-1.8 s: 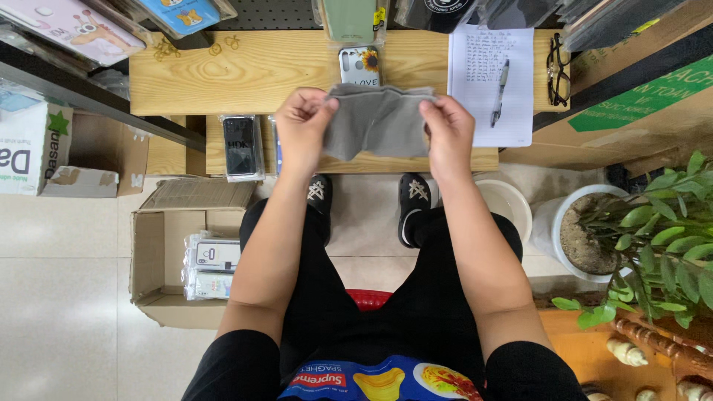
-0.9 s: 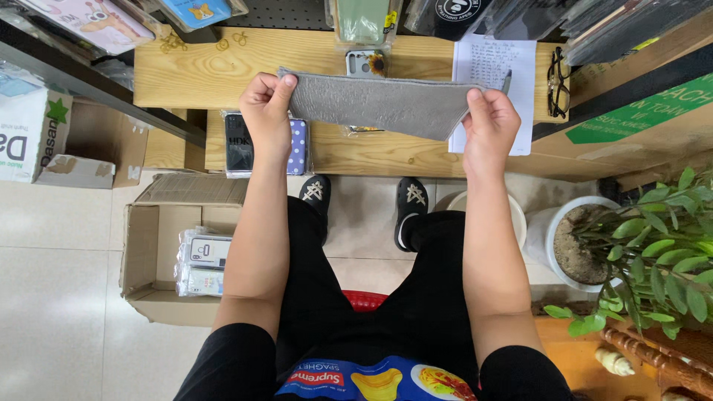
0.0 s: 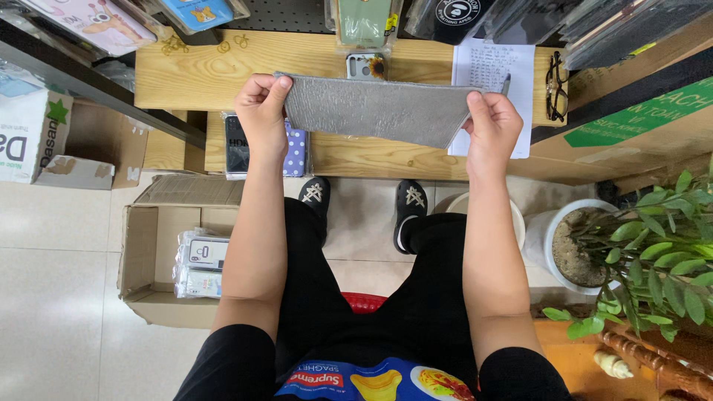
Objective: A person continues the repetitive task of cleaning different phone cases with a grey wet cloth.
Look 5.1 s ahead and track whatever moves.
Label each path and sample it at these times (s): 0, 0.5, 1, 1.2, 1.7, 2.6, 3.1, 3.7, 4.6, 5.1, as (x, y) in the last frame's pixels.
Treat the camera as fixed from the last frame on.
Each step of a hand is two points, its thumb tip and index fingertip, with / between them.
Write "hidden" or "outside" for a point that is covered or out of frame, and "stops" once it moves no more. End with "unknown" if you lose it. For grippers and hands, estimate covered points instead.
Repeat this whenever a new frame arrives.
grey cleaning cloth: (379, 109) (381, 130) (376, 146) (375, 147) (383, 121) (385, 146) (372, 154) (350, 136) (379, 147) (400, 140)
left hand: (288, 83)/(284, 95) (337, 105)/(330, 111) (386, 136)/(377, 132) (386, 136)/(378, 130) (376, 136)/(374, 126) (345, 139)/(349, 125) (373, 141)/(368, 146) (346, 113)/(345, 117) (357, 123)/(350, 131) (368, 133)/(363, 124)
right hand: (475, 98)/(476, 113) (436, 113)/(440, 121) (384, 142)/(387, 135) (381, 145)/(384, 136) (388, 146)/(390, 125) (415, 134)/(424, 117) (390, 157)/(390, 136) (345, 200)/(360, 125) (407, 141)/(387, 121) (445, 146)/(403, 120)

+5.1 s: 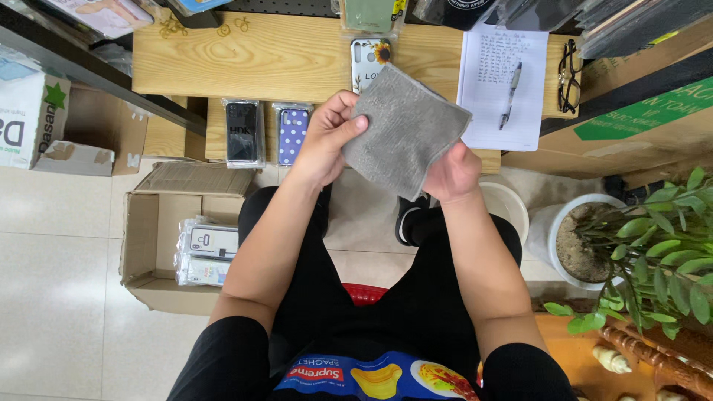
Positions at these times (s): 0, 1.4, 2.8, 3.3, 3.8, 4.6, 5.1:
grey cleaning cloth: (405, 130) (425, 104) (457, 101) (452, 115) (439, 82) (363, 149) (445, 95)
purple polka-dot phone case in clear bag: (293, 136) (293, 136) (297, 115) (407, 104) (409, 133) (357, 72) (413, 130)
left hand: (372, 122)/(367, 113) (277, 49)/(281, 47) (306, 171)/(287, 141) (391, 141)/(389, 102) (405, 180)/(417, 114) (326, 110)/(323, 63) (404, 159)/(406, 98)
right hand: (452, 137)/(408, 109) (449, 114)/(436, 97) (492, 95)/(475, 84) (451, 112)/(449, 98) (410, 139)/(419, 82) (355, 199)/(336, 161) (439, 155)/(437, 89)

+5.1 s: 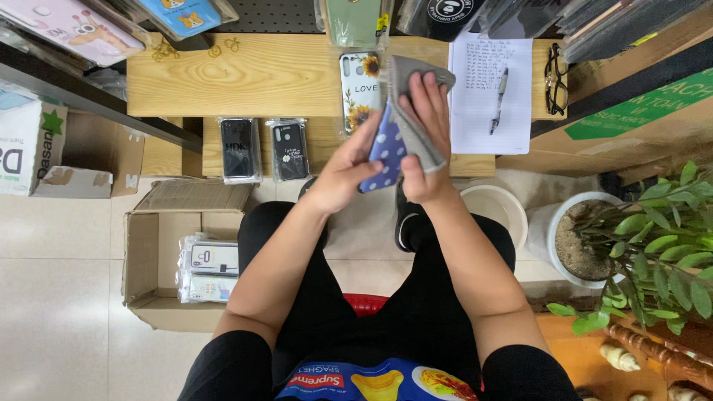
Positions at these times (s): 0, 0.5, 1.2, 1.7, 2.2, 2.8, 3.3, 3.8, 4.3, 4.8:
grey cleaning cloth: (417, 107) (378, 133) (390, 153) (417, 124) (383, 143) (405, 115) (376, 129) (344, 163) (387, 154) (384, 125)
purple polka-dot phone case in clear bag: (385, 143) (377, 118) (313, 94) (382, 137) (332, 112) (372, 146) (368, 142) (316, 107) (299, 100) (372, 154)
left hand: (384, 169)/(383, 111) (352, 159)/(358, 99) (307, 121)/(280, 73) (376, 161)/(378, 127) (325, 133)/(308, 90) (373, 154)/(374, 112) (338, 135)/(357, 107) (279, 96)/(302, 86) (264, 94)/(272, 70) (345, 130)/(373, 114)
right hand: (415, 164)/(409, 102) (355, 184)/(349, 133) (411, 155)/(404, 136) (418, 149)/(413, 116) (374, 143)/(366, 135) (390, 165)/(389, 110) (351, 177)/(343, 136) (335, 203)/(320, 179) (411, 152)/(400, 143) (363, 168)/(355, 123)

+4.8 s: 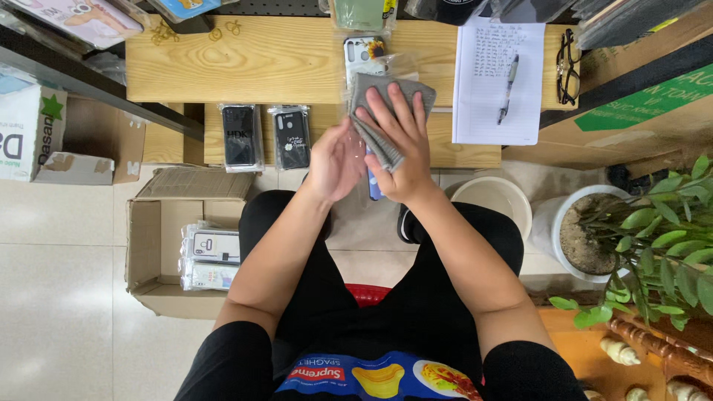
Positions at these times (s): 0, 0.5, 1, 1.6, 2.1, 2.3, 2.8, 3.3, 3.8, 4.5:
grey cleaning cloth: (389, 115) (359, 145) (372, 161) (425, 119) (382, 140) (370, 155) (426, 106) (368, 154) (424, 107) (391, 138)
purple polka-dot phone case in clear bag: (375, 145) (340, 101) (286, 70) (341, 81) (322, 78) (303, 69) (352, 95) (331, 81) (381, 116) (339, 96)
left hand: (349, 120)/(377, 103) (304, 99)/(317, 81) (238, 81)/(253, 52) (354, 113)/(348, 100) (334, 107)/(324, 94) (316, 93)/(300, 80) (362, 129)/(355, 117) (340, 111)/(327, 97) (370, 143)/(370, 131) (335, 115)/(330, 83)
right hand: (367, 160)/(359, 112) (345, 187)/(326, 159) (394, 151)/(394, 162) (457, 123)/(436, 105) (397, 143)/(398, 128) (383, 145)/(386, 134) (430, 113)/(424, 97) (362, 146)/(352, 141) (430, 129)/(430, 108) (388, 123)/(385, 126)

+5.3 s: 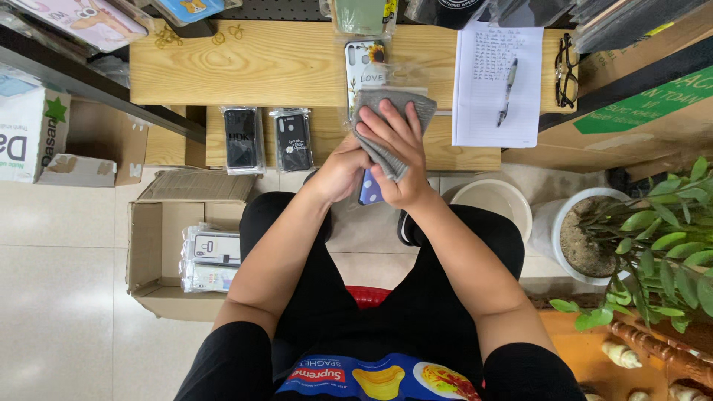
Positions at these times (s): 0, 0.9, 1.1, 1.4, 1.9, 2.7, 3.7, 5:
grey cleaning cloth: (391, 127) (352, 159) (346, 169) (396, 144) (393, 128) (364, 151) (435, 129) (405, 119)
purple polka-dot phone case in clear bag: (373, 154) (345, 106) (321, 96) (323, 107) (378, 155) (330, 95) (370, 105) (376, 134)
left hand: (375, 176)/(393, 128) (304, 93)/(327, 69) (278, 82)/(286, 46) (290, 91)/(293, 51) (361, 143)/(385, 120) (269, 80)/(279, 46) (254, 104)/(339, 77) (366, 148)/(362, 100)
right hand: (369, 172)/(358, 128) (341, 198)/(323, 179) (341, 201)/(323, 190) (429, 138)/(416, 124) (374, 182)/(356, 131) (347, 190)/(334, 178) (418, 110)/(426, 103) (395, 136)/(416, 97)

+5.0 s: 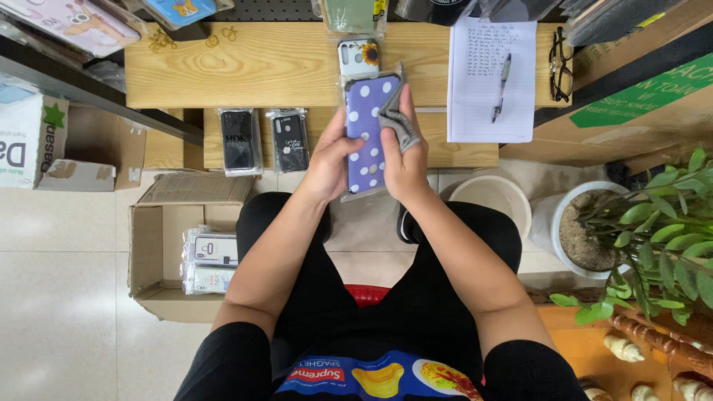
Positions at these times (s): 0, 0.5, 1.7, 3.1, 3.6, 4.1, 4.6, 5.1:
grey cleaning cloth: (399, 118) (368, 155) (377, 148) (379, 131) (385, 135) (389, 111) (354, 146) (342, 164)
purple polka-dot phone case in clear bag: (371, 134) (312, 98) (337, 111) (343, 114) (297, 91) (368, 148) (349, 111) (312, 91)
left hand: (361, 147)/(356, 100) (300, 110)/(279, 69) (332, 135)/(313, 88) (339, 127)/(320, 82) (290, 98)/(261, 62) (354, 133)/(374, 105) (307, 106)/(337, 88) (279, 88)/(302, 65)
right hand: (389, 135)/(409, 96) (363, 152)/(362, 137) (361, 138)/(353, 147) (368, 133)/(380, 97) (401, 127)/(386, 126) (364, 160)/(359, 106) (339, 195)/(317, 161) (352, 196)/(319, 186)

